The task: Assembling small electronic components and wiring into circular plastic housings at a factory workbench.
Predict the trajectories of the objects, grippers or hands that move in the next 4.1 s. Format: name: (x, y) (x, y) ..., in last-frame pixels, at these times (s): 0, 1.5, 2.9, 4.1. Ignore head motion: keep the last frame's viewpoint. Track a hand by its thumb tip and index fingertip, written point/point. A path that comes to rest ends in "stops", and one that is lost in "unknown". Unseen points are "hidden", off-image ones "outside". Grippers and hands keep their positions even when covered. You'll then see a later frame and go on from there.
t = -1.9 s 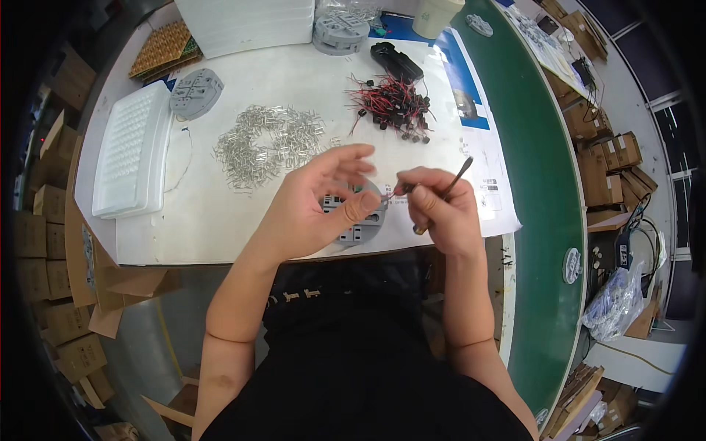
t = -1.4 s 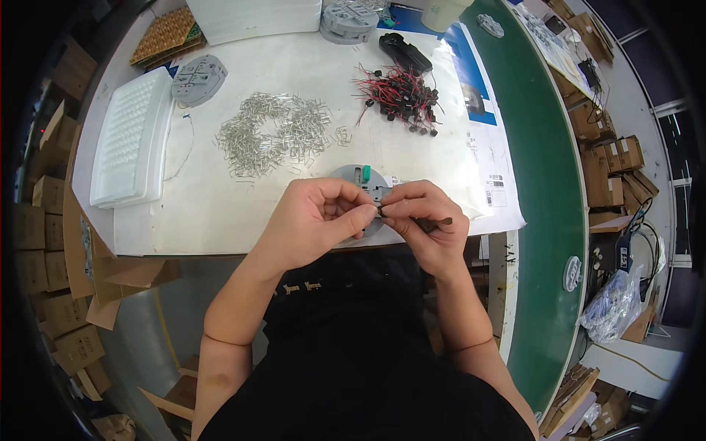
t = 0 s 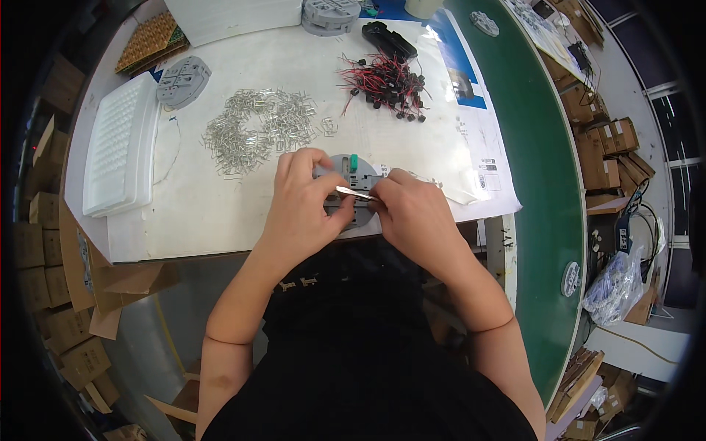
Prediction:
metal tweezers: (366, 196) (405, 185) (363, 181) (363, 181)
round grey plastic housing: (349, 191) (343, 191) (360, 178) (360, 178)
left hand: (345, 204)/(341, 186) (358, 228)/(356, 197) (359, 225)/(332, 154) (357, 220)/(330, 151)
right hand: (377, 204)/(378, 195) (387, 167)/(369, 202) (372, 181)/(392, 187) (371, 185)/(389, 189)

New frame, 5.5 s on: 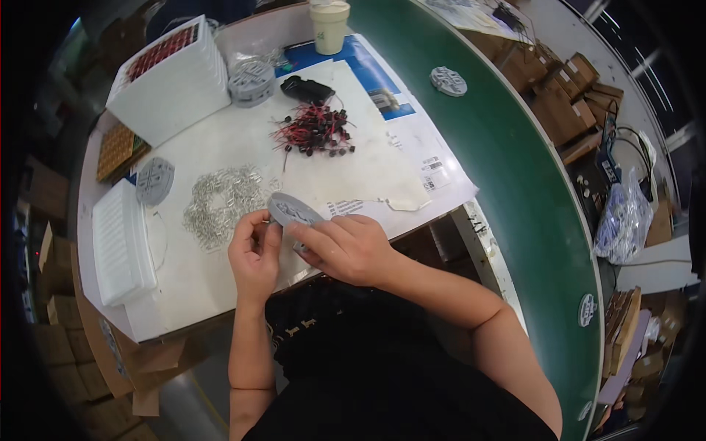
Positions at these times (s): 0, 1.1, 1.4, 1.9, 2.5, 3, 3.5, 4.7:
metal tweezers: hidden (335, 207) (282, 172) (291, 145) (327, 137) (313, 174) (316, 201) (320, 222)
round grey plastic housing: (298, 222) (511, 216) stops
round grey plastic housing: (448, 82) (305, 240) (286, 232) (289, 242) (295, 234) (295, 234) (300, 237) (305, 235)
small green cap: hidden (274, 217) (265, 217) (281, 230) stops
left hand: (285, 232)/(280, 213) (302, 262)/(277, 217) (309, 256)/(288, 215) (298, 259)/(291, 222) (303, 251)/(288, 220) (303, 251)/(288, 219) (303, 254)/(289, 219) (300, 258)/(289, 220)
right hand: (313, 249)/(306, 226) (342, 217)/(335, 207) (287, 193)/(286, 183) (297, 169)/(302, 163) (319, 166)/(328, 165) (307, 192)/(324, 193) (314, 209)/(311, 199) (333, 223)/(311, 214)

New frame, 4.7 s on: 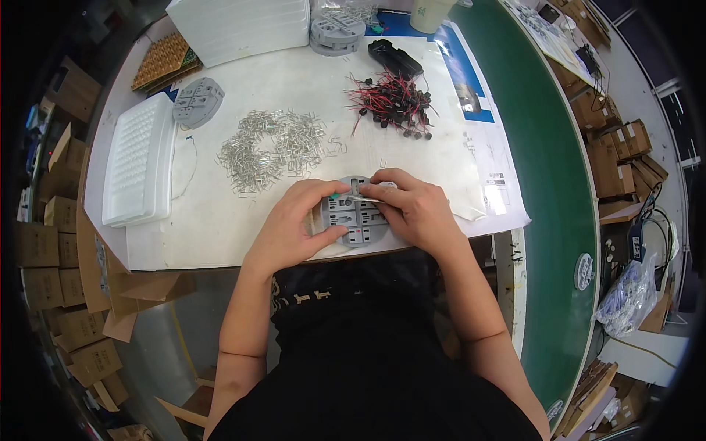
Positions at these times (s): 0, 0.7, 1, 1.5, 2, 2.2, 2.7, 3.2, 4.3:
metal tweezers: (373, 200) (371, 237) (372, 237) (453, 156) (416, 233) (418, 232) (428, 203) (433, 205) (430, 198)
small green cap: (335, 196) (357, 182) stops
black component with red wires: hidden hidden hidden (444, 159) (379, 229) (376, 225) (376, 219) (393, 213) (369, 215)
left hand: (341, 231)/(343, 189) (357, 194)/(354, 180) (361, 193)/(363, 176) (360, 199)/(355, 153) (370, 234)/(371, 204) (362, 229)/(360, 215) (363, 226)/(361, 211) (356, 221)/(353, 221) (366, 243)/(368, 187)
right hand: (385, 205)/(367, 189) (368, 227)/(367, 201) (370, 225)/(371, 201) (438, 164)/(446, 157) (375, 239)/(385, 225) (376, 234)/(386, 222) (380, 228)/(384, 219) (396, 221)/(400, 203) (417, 179)/(392, 210)

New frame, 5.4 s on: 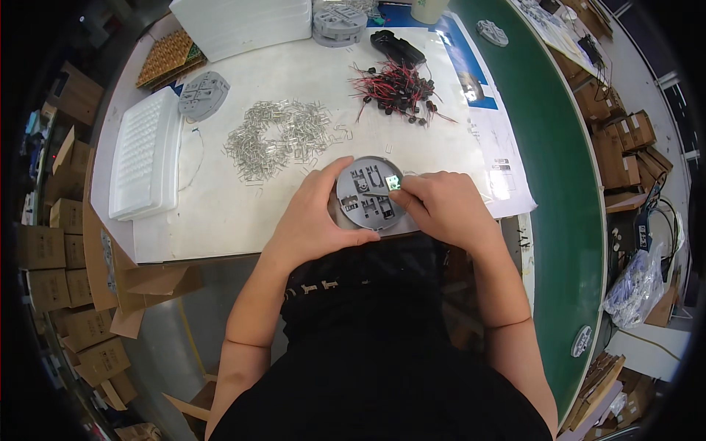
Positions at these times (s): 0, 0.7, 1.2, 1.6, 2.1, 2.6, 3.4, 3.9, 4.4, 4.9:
metal tweezers: (386, 196) (371, 200) (366, 201) (363, 198) (365, 200) (467, 139) (547, 94) (469, 88) (387, 137) (422, 138)
round grey plastic housing: (371, 193) (369, 195) (369, 195) (368, 196) (368, 192) (367, 183) (594, 204) stops
round grey plastic housing: (492, 33) (492, 33) (492, 33) (492, 33) (492, 33) (492, 33) (492, 33) (416, 83) (324, 192) (354, 187)
small green cap: hidden hidden hidden hidden hidden hidden (332, 187) (321, 179) (334, 168) (354, 176)
left hand: (372, 236)/(350, 163) (360, 234)/(363, 159) (356, 236)/(365, 159) (357, 237)/(365, 158) (357, 234)/(364, 156) (333, 179)/(327, 161) (325, 187)/(327, 177) (311, 178)/(317, 173) (350, 219)/(345, 172) (378, 214)/(359, 164)
right hand: (394, 192)/(412, 198) (380, 203)/(400, 209) (371, 204)/(391, 211) (374, 201)/(394, 209) (373, 206)/(398, 211) (368, 206)/(379, 192) (537, 96)/(539, 97) (453, 109)/(451, 102) (402, 151)/(390, 142) (401, 155)/(403, 145)

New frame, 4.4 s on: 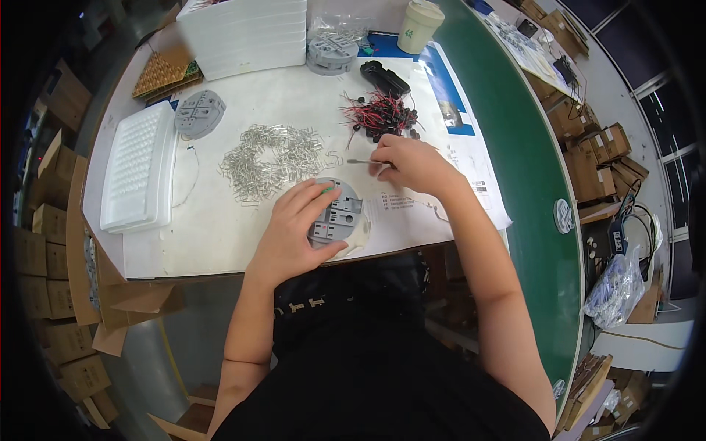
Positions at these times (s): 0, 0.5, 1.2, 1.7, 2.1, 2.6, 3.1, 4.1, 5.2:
metal tweezers: (373, 162) (406, 163) (375, 175) (383, 230) (373, 230) (377, 230) (419, 125) (417, 222) (374, 211)
round grey plastic housing: (331, 211) (358, 208) (357, 209) (358, 211) (360, 210) (360, 211) (363, 216) (361, 215) (361, 210)
small green cap: (328, 190) (346, 198) (344, 199) (332, 190) (358, 183) stops
black component with red wires: hidden hidden hidden hidden (418, 135) (418, 135) (417, 138) (381, 216) (380, 211)
left hand: (340, 238)/(337, 194) (366, 233)/(349, 187) (364, 232)/(350, 188) (346, 208)/(338, 179) (357, 191)/(357, 178) (357, 196)/(360, 176) (364, 205)/(364, 181) (370, 214)/(367, 212) (366, 219)/(364, 206)
right hand: (387, 174)/(376, 166) (387, 178)/(389, 169) (366, 188)/(372, 176) (383, 212)/(379, 196) (376, 215)/(377, 204) (376, 213)/(377, 201) (420, 144)/(421, 137) (378, 220)/(383, 206) (387, 215)/(388, 212)

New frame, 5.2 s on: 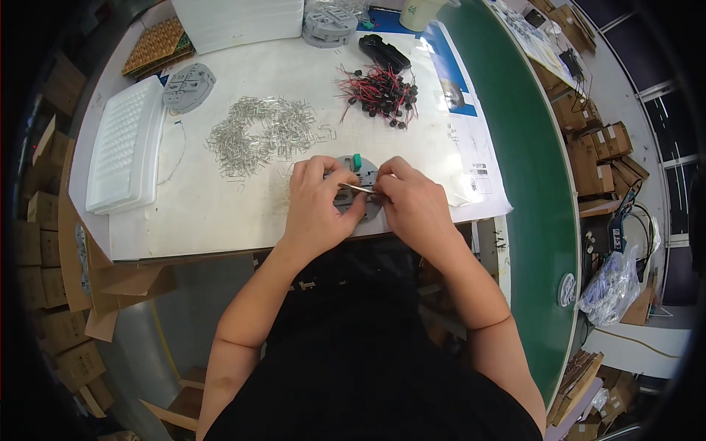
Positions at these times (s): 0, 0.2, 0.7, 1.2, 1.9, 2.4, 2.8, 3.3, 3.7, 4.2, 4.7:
metal tweezers: (367, 191) (387, 204) (402, 167) (391, 168) (355, 186) (354, 185) (350, 187) (346, 182) (350, 183) (348, 187) (353, 184)
left hand: (358, 199)/(356, 185) (359, 200)/(357, 187) (361, 204)/(359, 177) (350, 225)/(343, 171) (351, 224)/(329, 152) (350, 224)/(330, 152) (347, 222)/(331, 151) (349, 223)/(332, 152) (351, 223)/(331, 151) (353, 226)/(330, 152) (334, 218)/(325, 157)
right hand: (380, 195)/(382, 193) (382, 189)/(388, 196) (383, 155)/(375, 180) (406, 164)/(404, 178) (364, 184)/(387, 193) (361, 187)/(379, 196) (358, 189)/(379, 198) (352, 186)/(377, 195) (361, 186)/(386, 195) (357, 192)/(379, 196) (363, 193)/(386, 195)

